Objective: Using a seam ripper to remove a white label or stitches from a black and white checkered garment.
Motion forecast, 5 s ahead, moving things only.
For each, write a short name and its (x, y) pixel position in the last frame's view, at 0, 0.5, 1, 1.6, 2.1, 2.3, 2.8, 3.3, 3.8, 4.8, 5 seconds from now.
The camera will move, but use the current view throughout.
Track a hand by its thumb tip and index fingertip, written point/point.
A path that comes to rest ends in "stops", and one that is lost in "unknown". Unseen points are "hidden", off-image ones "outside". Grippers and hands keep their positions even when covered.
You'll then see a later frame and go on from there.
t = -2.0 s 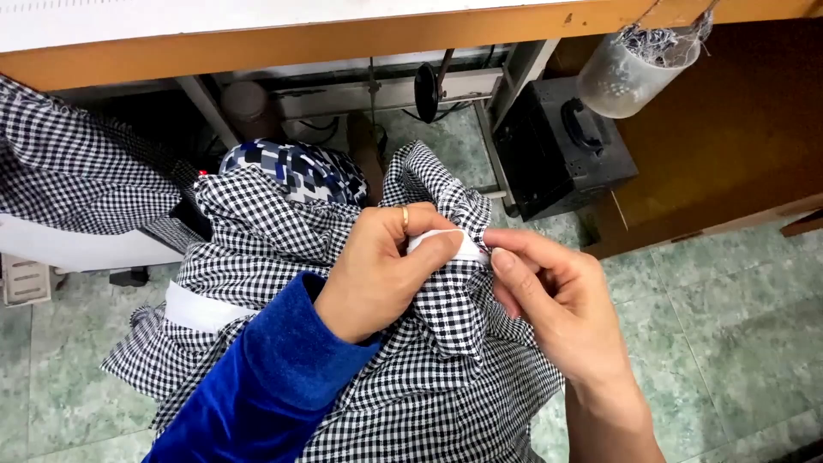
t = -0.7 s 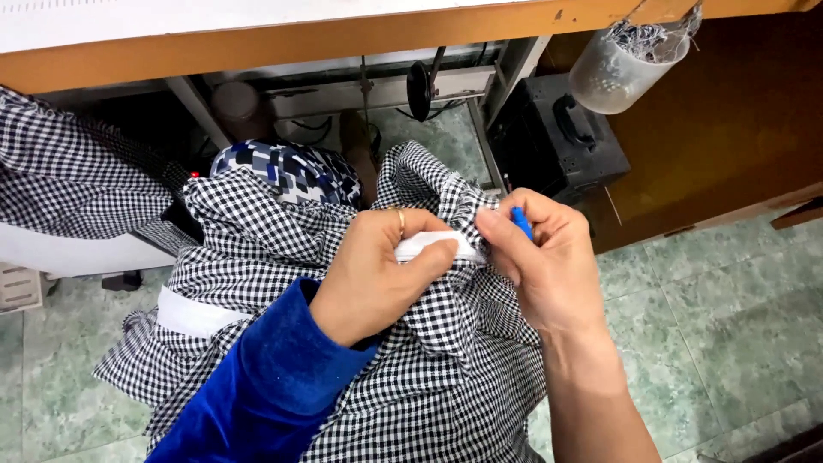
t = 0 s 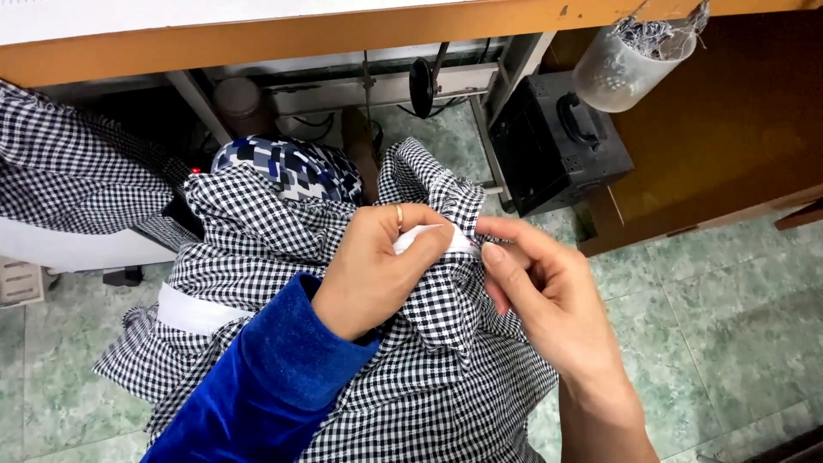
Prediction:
blue-handled seam ripper: (478, 246) hidden hidden (476, 243) (495, 232) (560, 214) (554, 226) (486, 234) stops
left hand: (449, 232)/(459, 249) (465, 254)/(465, 275) (448, 230)/(460, 248) (444, 229)/(456, 248) (467, 253)/(468, 268) (469, 243)/(470, 238) (487, 238)/(483, 246) (456, 212)/(465, 226) stops
right hand: (488, 251)/(469, 228) (473, 221)/(483, 260) (508, 199)/(482, 206) (486, 249)/(465, 224) (466, 225)/(476, 251) (516, 207)/(529, 230) (507, 214)/(521, 235) (497, 240)/(481, 212) (487, 242)/(476, 213) stops

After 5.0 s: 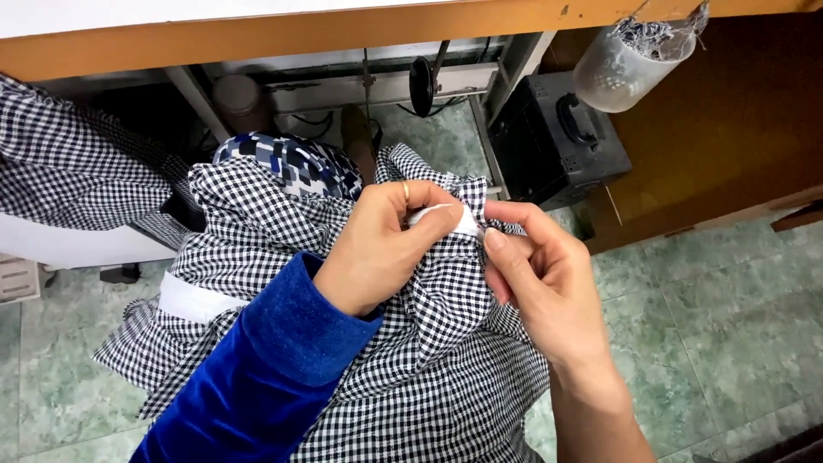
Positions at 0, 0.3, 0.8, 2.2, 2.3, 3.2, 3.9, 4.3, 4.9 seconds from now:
black and white checkered garment: (396, 328) (397, 327) (399, 333) (398, 326) (399, 326) (398, 326) (400, 329) (404, 346) (402, 326)
blue-handled seam ripper: (481, 229) (482, 230) (506, 229) (479, 236) (478, 237) (478, 234) (539, 206) (534, 223) (483, 235)
left hand: (457, 210)/(469, 225) (459, 211)/(468, 227) (476, 237)/(479, 249) (460, 221)/(448, 256) (459, 220)/(433, 255) (461, 222)/(459, 254) (462, 221)/(471, 242) (463, 234)/(461, 249) (458, 213)/(461, 241)
right hand: (491, 236)/(474, 213) (491, 236)/(474, 214) (478, 218)/(488, 245) (489, 243)/(474, 211) (489, 246)/(473, 211) (488, 238)/(472, 228) (498, 195)/(502, 217) (488, 207)/(498, 232) (493, 239)/(473, 217)

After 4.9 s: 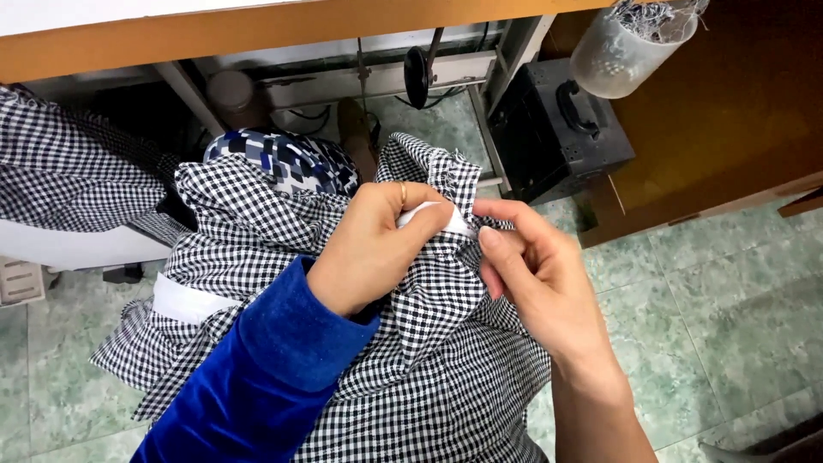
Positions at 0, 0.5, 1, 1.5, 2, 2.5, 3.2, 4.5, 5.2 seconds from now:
blue-handled seam ripper: (476, 229) (475, 227) (473, 229) (471, 231) (469, 233) (469, 227) (539, 200) (467, 232) (496, 217)
left hand: (449, 207)/(453, 236) (448, 206)/(456, 233) (465, 228)/(462, 247) (445, 214)/(456, 228) (442, 208)/(457, 222) (454, 218)/(456, 234) (446, 216)/(447, 218) (444, 205)/(453, 229) (461, 225)/(471, 231)
right hand: (485, 233)/(465, 211) (484, 232)/(463, 212) (474, 200)/(491, 248) (506, 195)/(479, 198) (478, 236)/(463, 212) (479, 233)/(464, 214) (496, 188)/(510, 218) (476, 236)/(459, 208) (474, 209)/(467, 228)

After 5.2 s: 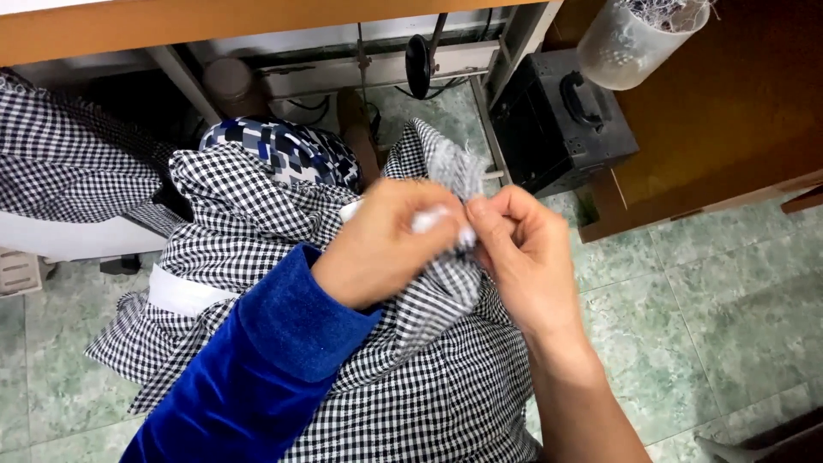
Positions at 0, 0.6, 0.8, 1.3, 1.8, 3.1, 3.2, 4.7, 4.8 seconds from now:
blue-handled seam ripper: (502, 210) (527, 198) (475, 224) (475, 225) (506, 213) (473, 226) stops
left hand: (465, 218)/(476, 224) (454, 209)/(464, 222) (449, 200)/(461, 213) (450, 209)/(465, 217) (469, 228)/(473, 234) (453, 198)/(447, 233) (451, 201)/(453, 232) (447, 210)/(465, 227) (447, 209)/(465, 224)
right hand: (478, 201)/(471, 222) (497, 185)/(484, 188) (488, 229)/(470, 202) (486, 228)/(469, 206) (475, 205)/(478, 222) (482, 230)/(466, 206) (481, 229)/(465, 207) (488, 232)/(471, 204) (489, 237)/(471, 206)

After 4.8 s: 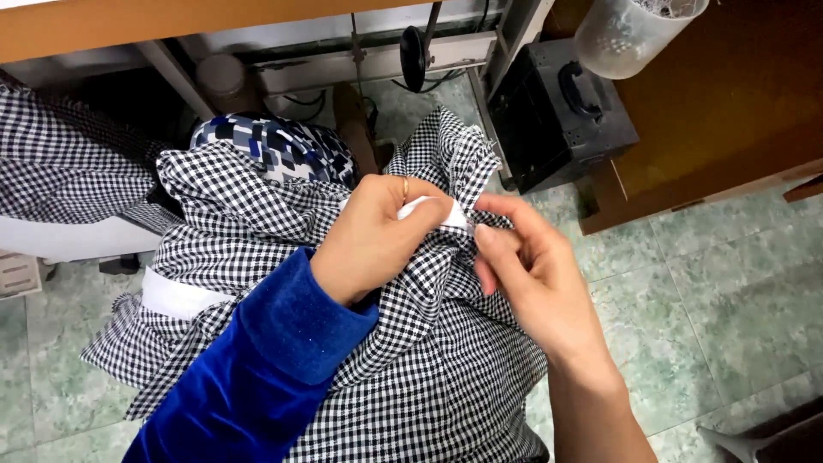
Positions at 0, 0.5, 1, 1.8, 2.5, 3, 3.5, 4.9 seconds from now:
black and white checkered garment: (390, 319) (389, 319) (391, 320) (390, 321) (392, 320) (393, 329) (405, 331) (397, 321)
blue-handled seam ripper: (471, 226) (471, 218) (471, 216) (473, 218) (476, 214) (521, 194) (567, 187) (477, 218)
left hand: (440, 205)/(459, 220) (449, 204)/(464, 218) (450, 203)/(465, 216) (449, 205)/(463, 216) (456, 208)/(469, 221) (470, 221)/(473, 240) (472, 194)/(468, 222) (456, 196)/(454, 226)
right hand: (484, 233)/(465, 201) (483, 223)/(465, 202) (484, 219)/(467, 201) (487, 222)/(465, 201) (485, 216)/(471, 213) (485, 185)/(493, 201) (516, 172)/(533, 204) (487, 221)/(472, 204)

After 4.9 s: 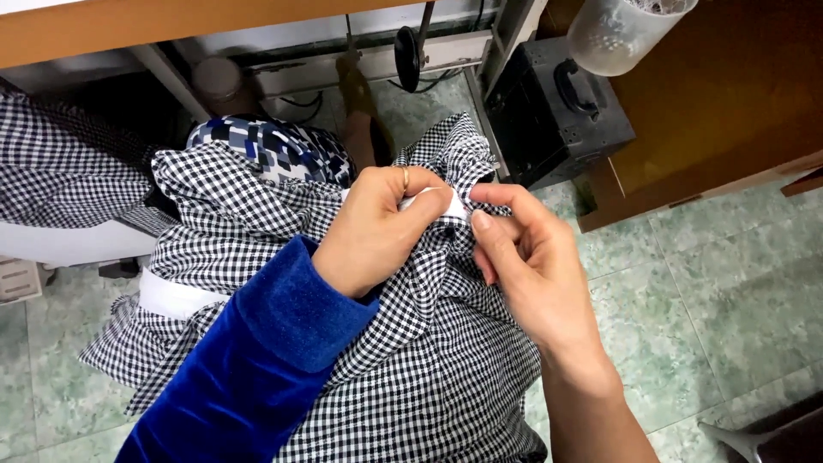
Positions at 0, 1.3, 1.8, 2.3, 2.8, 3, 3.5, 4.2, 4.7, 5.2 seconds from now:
black and white checkered garment: (390, 318) (388, 318) (389, 318) (389, 318) (389, 320) (390, 319) (389, 319) (389, 321) (396, 337) (392, 325)
blue-handled seam ripper: (468, 213) (498, 188) (476, 221) (472, 213) (544, 175) (537, 185) (481, 222) (519, 193) (552, 209) hidden
left hand: (447, 192)/(445, 222) (449, 205)/(457, 219) (447, 201)/(461, 214) (450, 207)/(466, 215) (453, 208)/(463, 219) (454, 211)/(465, 222) (449, 204)/(463, 212) (461, 220)/(483, 226) (440, 228)/(467, 230) (464, 196)/(447, 234)
right hand: (477, 216)/(463, 200) (499, 178)/(486, 178) (485, 224)/(468, 192) (483, 215)/(468, 198) (507, 166)/(512, 190) (508, 169)/(495, 180) (492, 224)/(473, 198) (484, 183)/(486, 198) (506, 194)/(516, 223) (509, 215)/(483, 200)

